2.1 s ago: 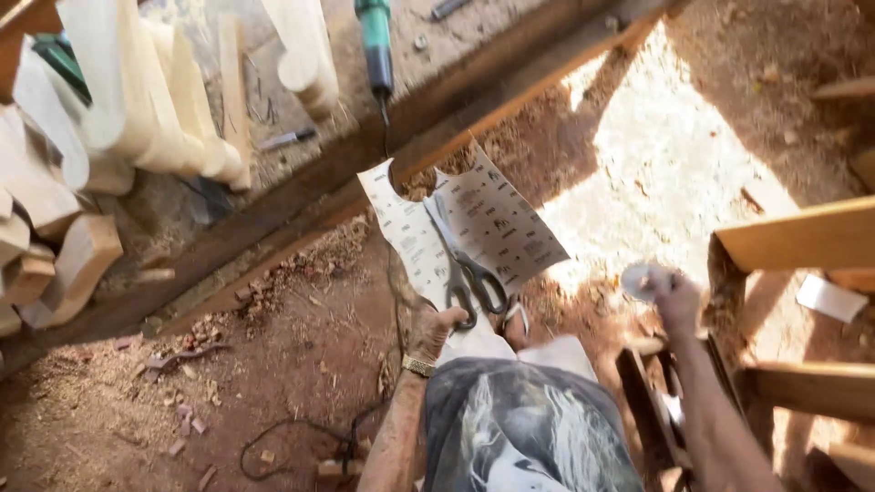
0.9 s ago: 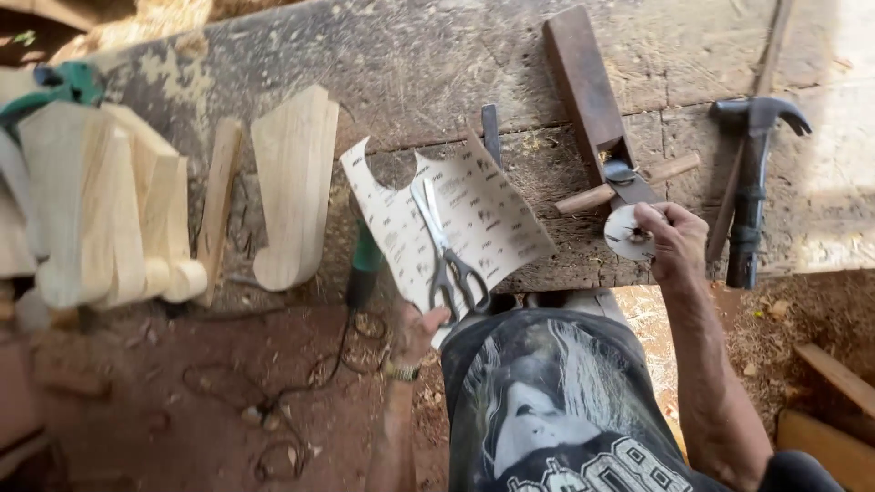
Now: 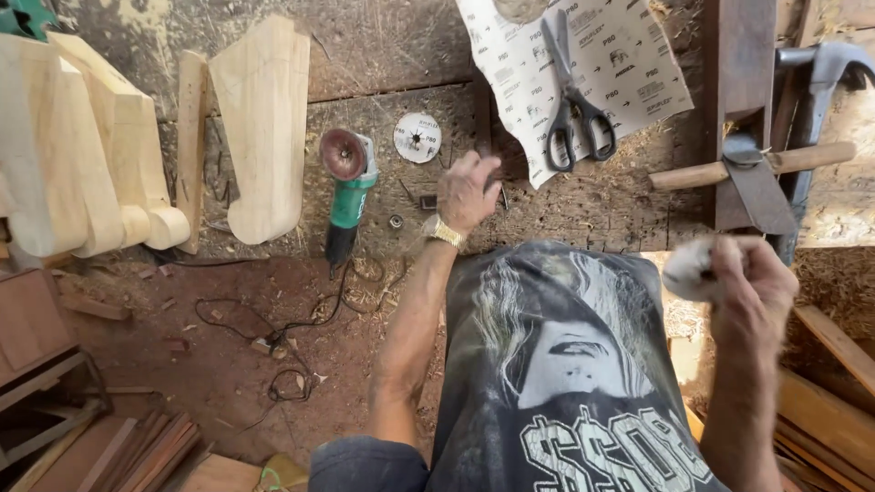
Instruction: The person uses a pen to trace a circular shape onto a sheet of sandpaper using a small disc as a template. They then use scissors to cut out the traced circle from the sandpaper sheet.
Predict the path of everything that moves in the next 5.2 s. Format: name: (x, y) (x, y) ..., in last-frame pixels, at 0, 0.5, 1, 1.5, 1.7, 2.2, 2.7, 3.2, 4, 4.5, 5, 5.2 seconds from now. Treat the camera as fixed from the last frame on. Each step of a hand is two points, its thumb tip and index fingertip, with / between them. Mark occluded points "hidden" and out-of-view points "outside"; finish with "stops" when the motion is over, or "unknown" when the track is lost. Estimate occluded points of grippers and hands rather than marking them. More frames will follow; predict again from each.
sandpaper sheet with printed back: (581, 75) (581, 75) (581, 75) (581, 75) (581, 75) (581, 75) (581, 75) (581, 75) (581, 75) (581, 75) (581, 75) (580, 56)
black-handled scissors: (571, 98) (571, 98) (571, 98) (571, 98) (571, 98) (571, 98) (571, 98) (571, 98) (588, 123) (627, 142) (661, 161) (661, 161)
small sanding disc, white back and red face: (694, 269) (548, 108) (544, 96) (540, 85) (538, 81) (538, 81) (538, 81) (538, 81) (538, 81) (538, 81) (557, 65) (558, 85)
pen with black cap: (211, 236) (211, 236) (211, 236) (211, 236) (242, 213) (478, 164) (663, 162) (588, 129) (582, 92) (614, 122) (580, 72) (563, 47)
left hand: (505, 183)/(495, 166) (532, 199)/(554, 191) (529, 146)/(524, 139) (249, 182)/(235, 193) (276, 208)/(276, 220) (458, 186)/(457, 186) (359, 41)/(348, 36) (355, 33)/(351, 28) (361, 22)/(353, 24) (198, 104)/(202, 111) (539, 143)/(512, 125) (541, 140)/(526, 126)
right hand: (718, 238)/(708, 248) (569, 98)/(586, 85) (542, 67)/(560, 70) unknown

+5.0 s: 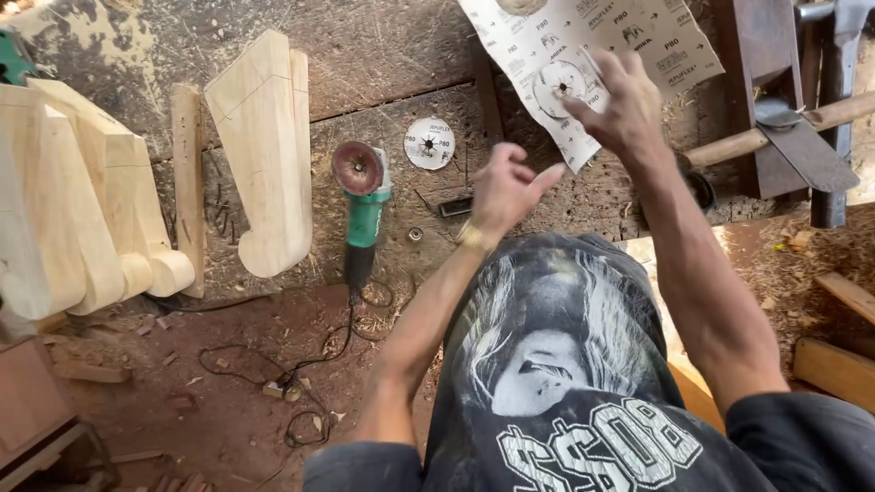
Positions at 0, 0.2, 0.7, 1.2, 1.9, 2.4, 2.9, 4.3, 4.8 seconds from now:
sandpaper sheet with printed back: (595, 61) (576, 72) (578, 67) (598, 82) (599, 76) (598, 79) (598, 82) (582, 88) (582, 88)
small sanding disc, white back and red face: (562, 90) (562, 108) (573, 120) (523, 104) (503, 82) (508, 84) (508, 86) (500, 102) (490, 110)
pen with black cap: (590, 96) (571, 73) (617, 93) (562, 75) (538, 53) (529, 53) (537, 54) (558, 59) (449, 52)
left hand: (553, 174)/(519, 156) (548, 163)/(530, 150) (505, 113)/(490, 108) (524, 148)/(516, 147) (483, 108)/(485, 110) (491, 108)/(487, 115) (493, 118)/(488, 115) (512, 128)/(510, 95) (532, 125)/(518, 106)
right hand: (571, 105)/(593, 68) (555, 119)/(579, 77) (577, 114)/(598, 101) (537, 94)/(549, 85) (516, 115)/(527, 63) (512, 122)/(522, 58) (513, 121)/(522, 62) (580, 63)/(565, 51) (472, 72)/(473, 79)

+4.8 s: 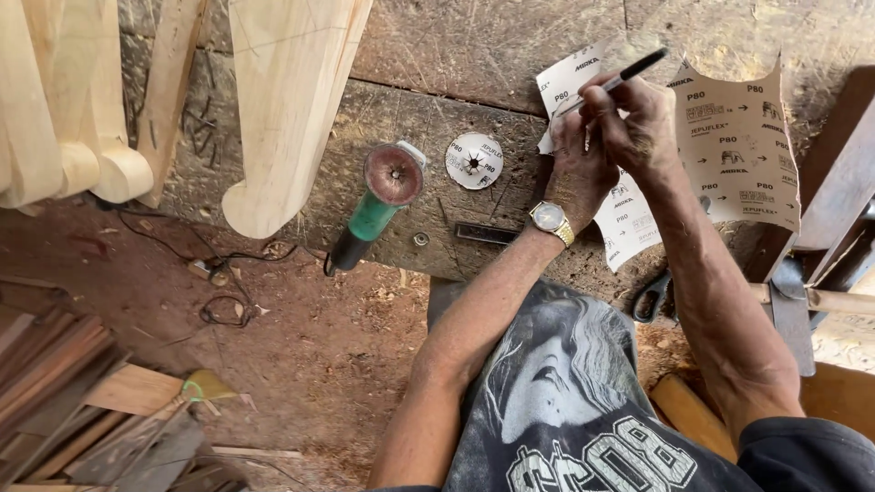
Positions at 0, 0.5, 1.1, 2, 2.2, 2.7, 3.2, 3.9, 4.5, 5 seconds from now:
pen with black cap: (614, 81) (589, 77) (590, 76) (643, 87) (643, 93) (657, 135) (629, 184) (627, 186) (585, 189) (582, 186)
left hand: (602, 155)/(602, 128) (618, 158)/(611, 122) (612, 152)/(610, 115) (595, 146)/(604, 105) (593, 149)/(604, 107) (579, 143)/(596, 124) (581, 127)/(586, 130) (604, 122)/(599, 129) (587, 138)/(588, 125) (589, 131)/(596, 121)
right hand: (598, 85)/(591, 89) (565, 97)/(569, 88) (564, 96)/(567, 89) (605, 82)/(615, 79) (609, 87)/(620, 81) (626, 116)/(638, 117) (612, 153)/(623, 154) (610, 164)/(618, 168) (563, 166)/(564, 157) (560, 158)/(565, 148)

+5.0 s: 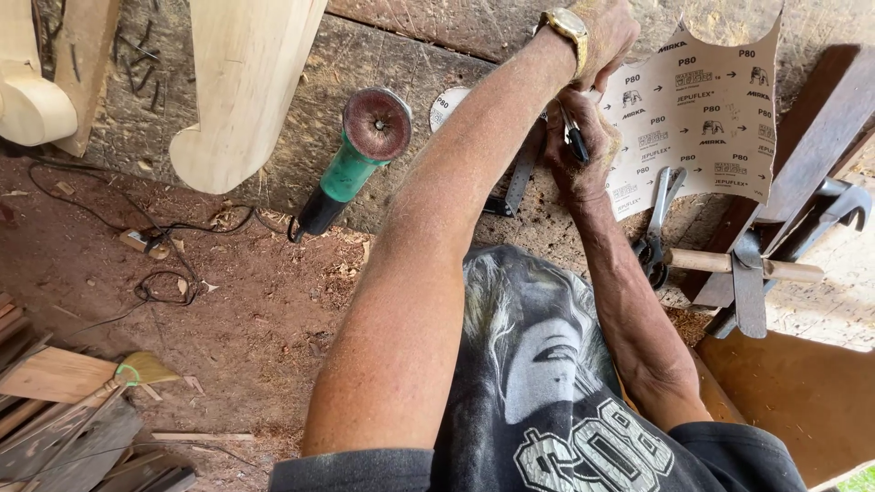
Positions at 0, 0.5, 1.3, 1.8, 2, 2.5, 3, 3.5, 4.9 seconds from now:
small sanding disc, white back and red face: (580, 85) (582, 81) (582, 85) (587, 86) (585, 82) (584, 82) (585, 79) (582, 79) (499, 119)
pen with black cap: (574, 137) (565, 132) (611, 145) (680, 111) (701, 128) (646, 88) (647, 80) (637, 75) (579, 259)
left hand: (574, 83)/(583, 72) (570, 82)/(582, 68) (568, 87)/(579, 73) (559, 93)/(578, 92) (581, 55)/(587, 59) (584, 70)/(579, 60) (579, 76)/(578, 67) (575, 79)/(580, 68) (503, 126)/(491, 111)
right hand: (553, 106)/(560, 93) (553, 105)/(560, 100) (584, 127)/(589, 123) (633, 94)/(640, 95) (646, 99)/(652, 99) (605, 79)/(618, 73) (604, 73)/(612, 68) (601, 71)/(609, 67) (565, 243)/(580, 250)

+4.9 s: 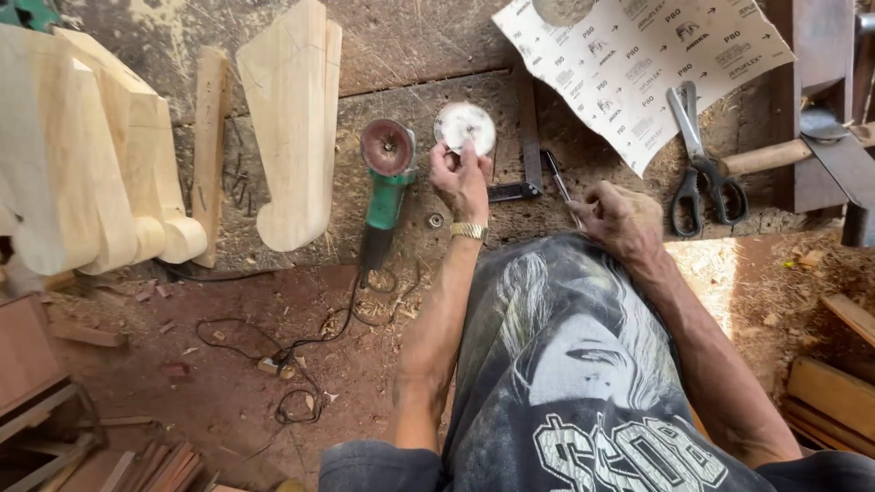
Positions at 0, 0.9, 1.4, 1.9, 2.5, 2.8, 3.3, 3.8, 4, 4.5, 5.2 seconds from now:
sandpaper sheet with printed back: (643, 57) (643, 57) (643, 57) (643, 57) (597, 30) (599, 26) (595, 26) (610, 72) outside outside (529, 11)
black-handled scissors: (700, 164) (700, 164) (704, 149) (684, 190) (805, 186) (685, 119) (689, 141) (756, 174) (734, 185) (692, 157) (698, 140)
small sanding disc, white back and red face: (463, 130) (540, 179) (372, 139) (384, 105) stops
left hand: (473, 136)/(463, 132) (512, 196)/(524, 185) (393, 172)/(387, 150) (542, 104)/(492, 87) (565, 96)/(556, 97) (577, 110)/(572, 112) (568, 124)/(533, 90) (591, 128)/(565, 112) (620, 110)/(607, 102) (653, 83)/(629, 97) (646, 112)/(670, 76)
right hand: (578, 203)/(598, 204) (712, 220)/(725, 211) (701, 212)/(733, 200) (673, 240)/(710, 201) (732, 229)/(736, 201) (641, 144)/(670, 125) (666, 163)/(671, 148) (690, 220)/(700, 177) (660, 226)/(679, 181) (636, 210)/(666, 136) (642, 199)/(669, 121)

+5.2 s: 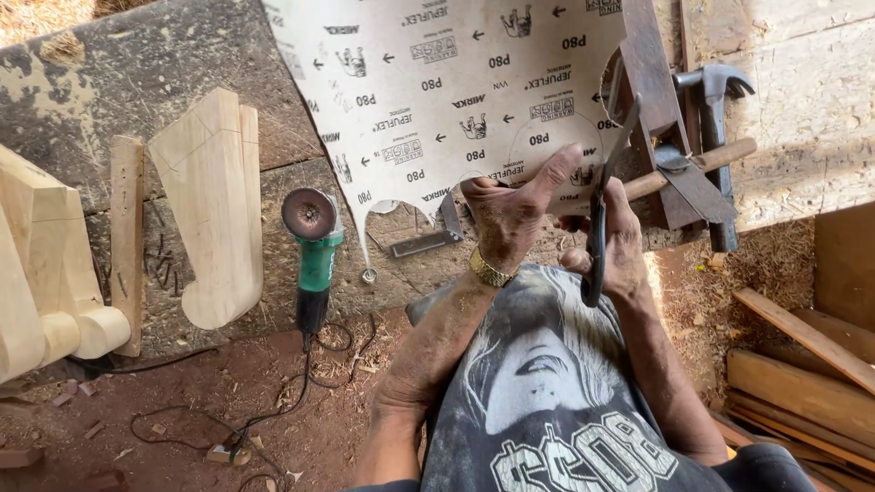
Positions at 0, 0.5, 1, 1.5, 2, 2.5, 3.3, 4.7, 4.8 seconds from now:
sandpaper sheet with printed back: (448, 93) (452, 106) (458, 102) (440, 102) (447, 101) (458, 98) (495, 103) (524, 106) (526, 106)
black-handled scissors: (602, 205) (595, 209) (580, 207) (573, 211) (572, 215) (574, 217) (575, 223) (567, 236) (564, 237)
left hand: (560, 177)/(572, 145) (551, 172)/(563, 148) (540, 158)/(544, 134) (527, 172)/(542, 146) (527, 178)/(543, 153) (546, 172)/(536, 153) (546, 186)/(538, 171) (514, 215)/(538, 200) (514, 213)/(539, 201)
right hand: (566, 262)/(583, 181) (560, 244)/(564, 190) (547, 241)/(555, 201) (551, 254)/(553, 216) (548, 263)/(552, 218) (546, 269)/(552, 221) (554, 280)/(554, 219) (555, 296)/(545, 226) (551, 295)/(545, 226)

